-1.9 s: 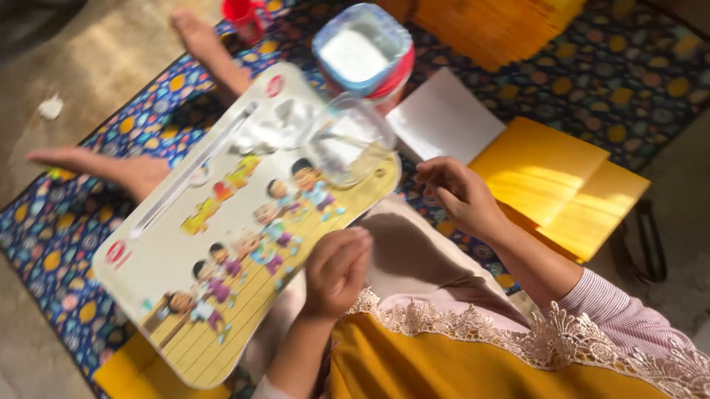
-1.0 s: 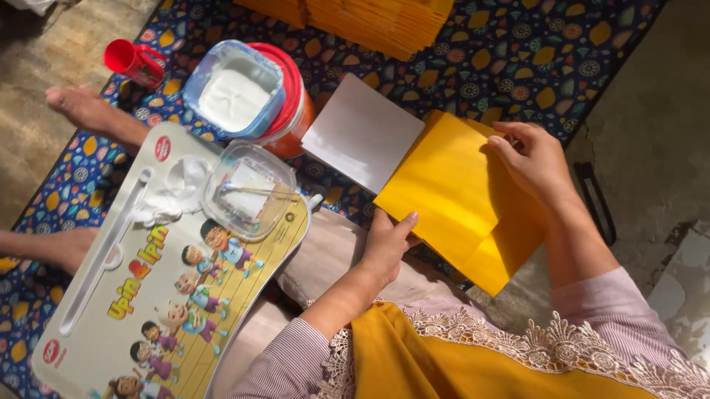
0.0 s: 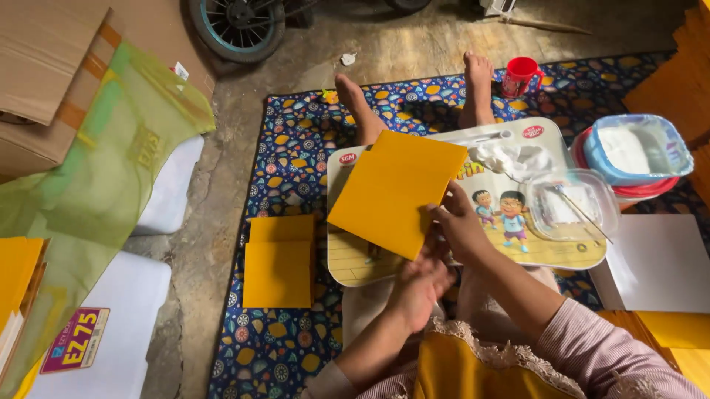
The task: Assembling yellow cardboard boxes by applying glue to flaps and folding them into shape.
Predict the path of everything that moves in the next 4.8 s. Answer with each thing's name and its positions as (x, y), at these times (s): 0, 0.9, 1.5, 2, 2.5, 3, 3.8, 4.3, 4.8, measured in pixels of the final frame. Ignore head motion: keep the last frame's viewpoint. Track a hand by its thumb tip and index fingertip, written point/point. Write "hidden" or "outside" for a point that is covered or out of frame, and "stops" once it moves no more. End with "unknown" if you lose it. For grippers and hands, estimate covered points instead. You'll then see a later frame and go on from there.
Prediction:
yellow cardboard box with white interior: (397, 192) (378, 169) (385, 192) (389, 182) (396, 182) (393, 186) (413, 184) (415, 180) (392, 191)
grey-white square cardboard insert: (658, 262) (658, 262) (658, 262) (658, 262) (658, 262) (658, 262) (658, 262) (652, 204) (488, 141)
left hand: (442, 260)/(435, 248) (361, 241)/(352, 229) (376, 247)/(372, 211) (386, 176)/(352, 145) (342, 159)/(338, 161) (301, 200)/(303, 177) (375, 223)/(365, 191) (364, 230)/(357, 202) (352, 229)/(338, 195)
right hand: (429, 206)/(444, 180) (463, 185)/(454, 193) (424, 271)/(417, 248) (422, 277)/(418, 249) (432, 244)/(460, 176) (432, 245)/(457, 178) (639, 197)/(637, 198) (639, 225)/(629, 212) (542, 176)/(553, 143)

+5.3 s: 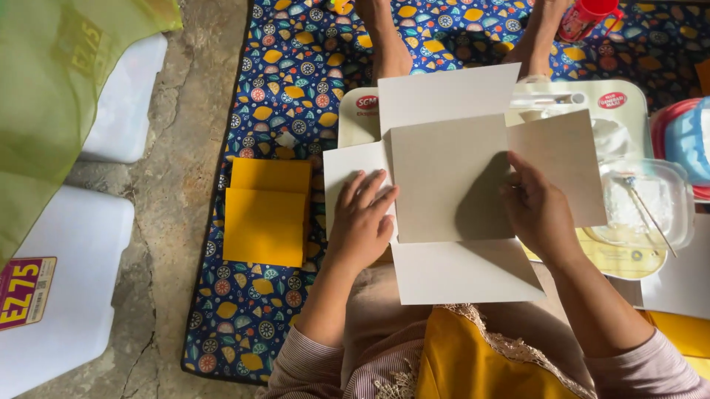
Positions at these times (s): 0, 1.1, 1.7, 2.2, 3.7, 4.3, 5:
left hand: (393, 218)/(397, 190) (400, 217)/(396, 199) (403, 223)/(405, 195) (409, 227)/(407, 197) (403, 225)/(416, 189) (401, 225)/(417, 188) (406, 221)/(418, 183)
right hand: (501, 194)/(509, 158) (488, 149)/(486, 133) (496, 199)/(496, 169) (499, 199)/(499, 169) (498, 203)/(498, 177) stops

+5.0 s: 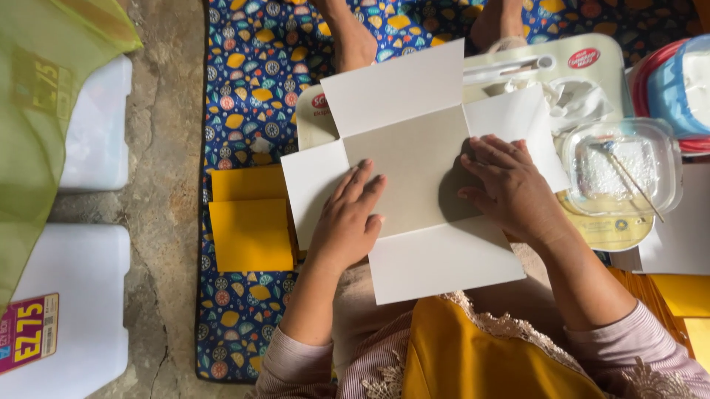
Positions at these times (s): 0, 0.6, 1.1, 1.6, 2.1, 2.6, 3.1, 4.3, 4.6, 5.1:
thin glue brush: (635, 184) (635, 184) (635, 184) (635, 184) (635, 184) (640, 163) (647, 161) outside outside outside
left hand: (376, 220)/(382, 178) (381, 226)/(382, 185) (363, 207)/(369, 181) (384, 211)/(374, 193) (462, 149)/(464, 128) (485, 158)/(484, 121) stops
right hand: (465, 191)/(462, 158) (470, 189)/(462, 159) (464, 195)/(463, 162) (466, 194)/(466, 160) (460, 193)/(464, 164) (646, 181)/(658, 171) (674, 177)/(676, 178) outside outside outside

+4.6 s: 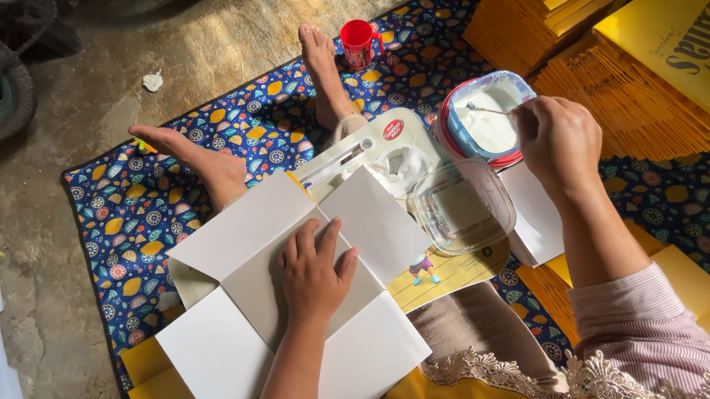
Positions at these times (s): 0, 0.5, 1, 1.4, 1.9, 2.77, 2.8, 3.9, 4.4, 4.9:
yellow cardboard box with white interior: (303, 285) (304, 285) (303, 285) (301, 286) (297, 286) (290, 289) stops
grey-white square cardboard insert: (303, 285) (304, 285) (303, 285) (301, 286) (297, 286) (290, 289) stops
thin glue brush: (503, 113) (505, 117) (497, 126) (488, 142) (508, 134) (424, 215) (428, 216) (389, 192) (395, 196) (400, 196)
left hand: (355, 249)/(337, 220) (355, 249)/(337, 220) (354, 248)/(337, 220) (353, 248)/(335, 220) (349, 249)/(332, 220) (345, 253)/(332, 225) (345, 253)/(333, 225) (341, 264)/(333, 239) stops
right hand: (522, 113)/(527, 115) (526, 121)/(527, 123) (516, 127)/(513, 134) (510, 141)/(505, 146) (531, 137)/(537, 141) (443, 220)/(445, 216) (447, 222)/(450, 218) (407, 193)/(404, 192) (409, 195)/(410, 194) (412, 196)/(415, 196)

